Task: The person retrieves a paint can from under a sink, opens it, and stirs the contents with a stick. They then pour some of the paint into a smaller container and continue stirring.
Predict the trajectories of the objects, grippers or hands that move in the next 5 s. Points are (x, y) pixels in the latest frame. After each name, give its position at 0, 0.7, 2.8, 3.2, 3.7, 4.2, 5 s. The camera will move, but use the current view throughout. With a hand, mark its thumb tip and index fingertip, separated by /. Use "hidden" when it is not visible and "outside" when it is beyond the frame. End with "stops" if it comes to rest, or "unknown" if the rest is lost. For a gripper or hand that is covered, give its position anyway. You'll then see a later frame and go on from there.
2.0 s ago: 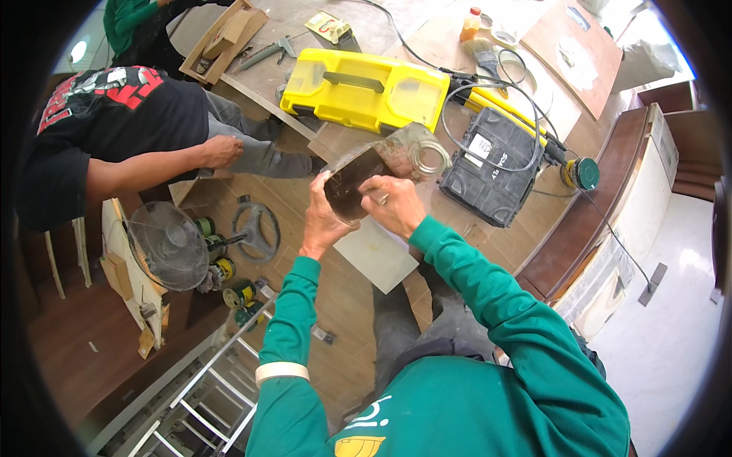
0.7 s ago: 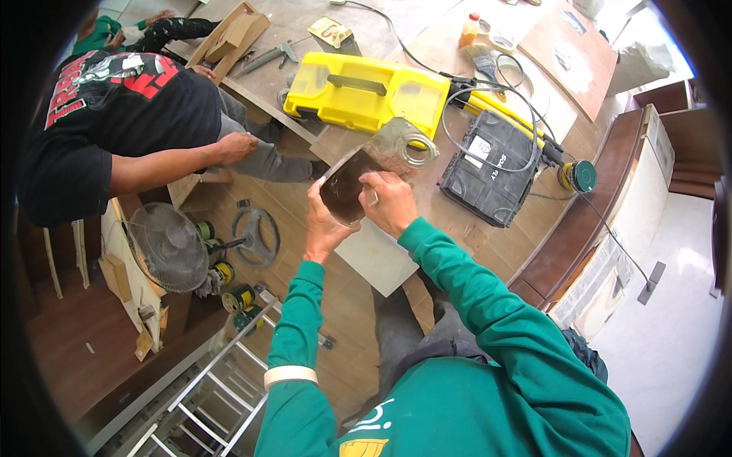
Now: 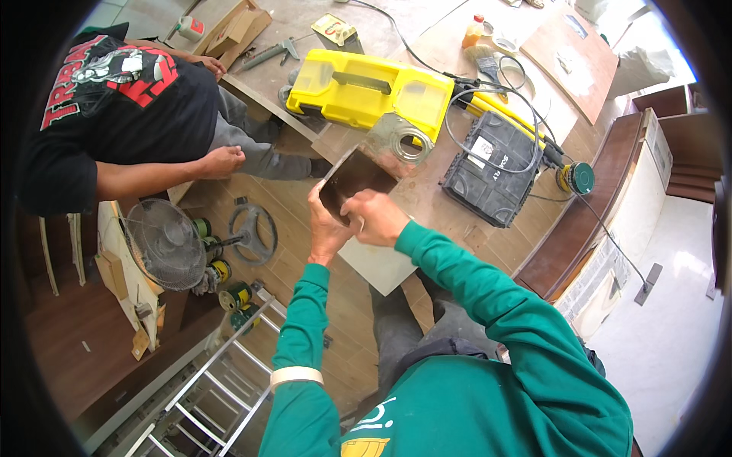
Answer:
rectangular metal can with cut-open lid: (368, 174) (371, 174) (266, 293) (216, 352) (183, 377) (135, 358) (89, 310)
wooden stirring stick: (357, 218) (368, 219) (274, 321) (226, 370) (189, 396) (118, 366) (92, 316)
left hand: (360, 211)/(321, 182) (364, 214)/(327, 173) (303, 319)/(244, 326) (252, 364)/(212, 374) (211, 383)/(189, 398) (158, 362)/(147, 384) (118, 314)/(105, 329)
right hand: (357, 221)/(347, 214) (375, 221)/(362, 218) (283, 329)/(269, 325) (234, 374)/(224, 373) (193, 397)/(185, 396) (118, 364)/(111, 361) (79, 309)/(73, 301)

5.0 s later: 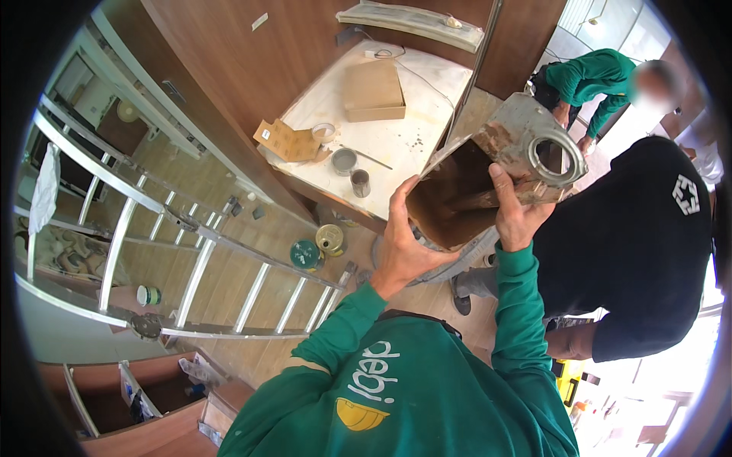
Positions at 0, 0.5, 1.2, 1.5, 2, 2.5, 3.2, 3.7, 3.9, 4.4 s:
rectangular metal can with cut-open lid: (480, 181) (455, 118) (425, 109) (415, 109) (409, 92) (408, 76) (410, 78) (412, 80) stops
wooden stirring stick: (480, 201) (464, 133) (446, 109) (427, 108) (399, 109) (386, 104) (382, 102) (379, 105) stops
small narrow tin can: (360, 183) (360, 183) (381, 158) (385, 161) (388, 154) stops
left hand: (457, 248)/(410, 178) (375, 207)/(354, 190) (382, 174)/(376, 147) (389, 176)/(381, 153) (394, 172)/(383, 148) (399, 164)/(387, 141) (399, 163)/(386, 142) (400, 165)/(386, 145) stops
right hand: (498, 164)/(516, 154) (463, 109)/(478, 94) (433, 101)/(435, 91) (421, 100)/(418, 88) (405, 108)/(396, 88) (395, 103)/(383, 80) (390, 97)/(382, 81) (389, 100)/(381, 86) stops

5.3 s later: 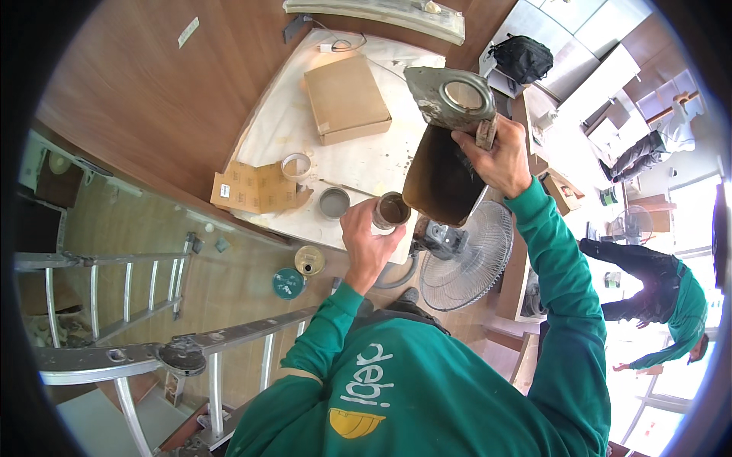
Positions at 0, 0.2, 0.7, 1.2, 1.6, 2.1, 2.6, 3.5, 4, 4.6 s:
rectangular metal can with cut-open lid: (451, 151) (453, 158) (493, 177) (508, 207) (475, 236) (416, 342) (356, 351) (346, 346) (341, 342) (349, 334)
wooden stirring stick: (483, 139) (488, 145) (518, 189) (528, 221) (498, 249) (449, 314) (378, 336) (397, 359) (367, 378) (367, 378)
small narrow tin can: (391, 211) (382, 213) (371, 229) (376, 217) stops
left hand: (400, 220)/(381, 201) (393, 223)/(372, 204) (380, 238)/(364, 221) (372, 241)/(357, 224) (346, 263)/(341, 253) (401, 321)/(390, 281) (327, 354)/(321, 346) (309, 368)/(306, 355) (338, 377)/(327, 358) (359, 375)/(340, 340)
right hand: (458, 137)/(466, 129) (460, 144)/(468, 138) (520, 156)/(524, 152) (538, 185)/(544, 183) (496, 219)/(508, 211) (411, 326)/(408, 301) (362, 341)/(361, 319) (396, 321)/(374, 340) (364, 328)/(355, 330) (375, 311)/(357, 316)

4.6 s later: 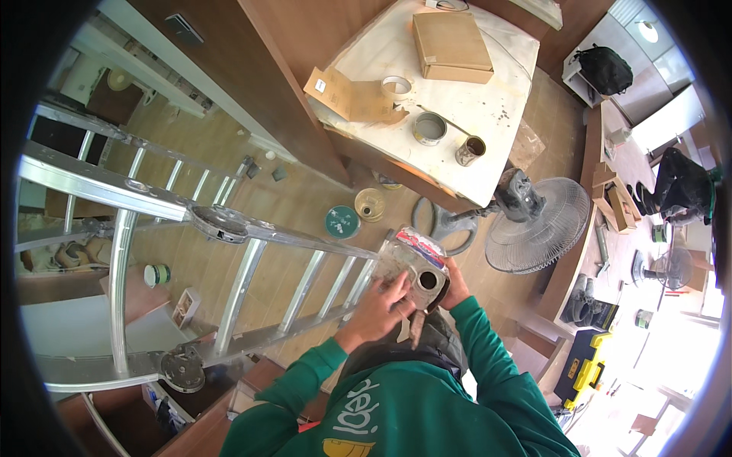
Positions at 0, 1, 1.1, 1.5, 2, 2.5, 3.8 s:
rectangular metal can with cut-open lid: (412, 268) (416, 283) (410, 282) (400, 280) (402, 281) (404, 285) (407, 284)
wooden stirring stick: (416, 324) (450, 310) (447, 293) (409, 269) (411, 275) (416, 284) (419, 285)
left hand: (417, 311)/(403, 270) (412, 308)/(413, 265) (411, 303)/(397, 262) (410, 298)/(374, 276) (415, 299)/(380, 283) (415, 305)/(384, 288) (416, 306)/(388, 288)
right hand: (442, 254)/(420, 257) (427, 256)/(419, 267) (422, 256)/(420, 267) (400, 219)/(402, 221) (388, 192)/(382, 181) (387, 185)/(383, 180) (376, 218)/(371, 203)

